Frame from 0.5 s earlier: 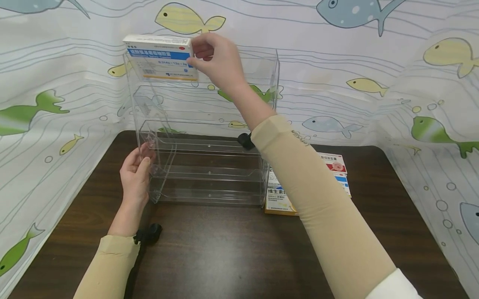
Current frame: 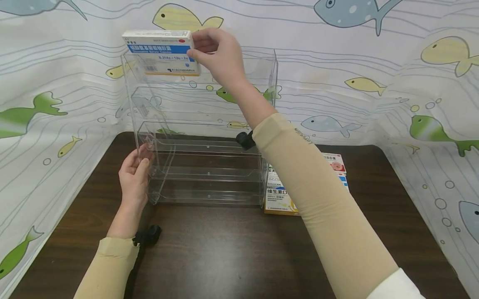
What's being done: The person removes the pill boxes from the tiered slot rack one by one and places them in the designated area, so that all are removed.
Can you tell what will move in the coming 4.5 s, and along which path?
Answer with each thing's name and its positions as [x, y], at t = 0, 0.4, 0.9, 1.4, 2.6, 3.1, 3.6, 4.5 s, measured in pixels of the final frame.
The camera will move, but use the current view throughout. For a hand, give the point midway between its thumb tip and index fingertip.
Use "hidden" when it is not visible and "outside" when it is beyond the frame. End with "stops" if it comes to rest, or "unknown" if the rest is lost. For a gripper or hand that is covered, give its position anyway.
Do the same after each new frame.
blue and white glucosamine capsule box: [162, 54] [160, 45] [176, 58] [213, 87] [284, 166] [312, 185] [335, 197] [341, 211]
right hand: [185, 42] [184, 34] [204, 44] [240, 76] [311, 156] [336, 180] [358, 193] [364, 206]

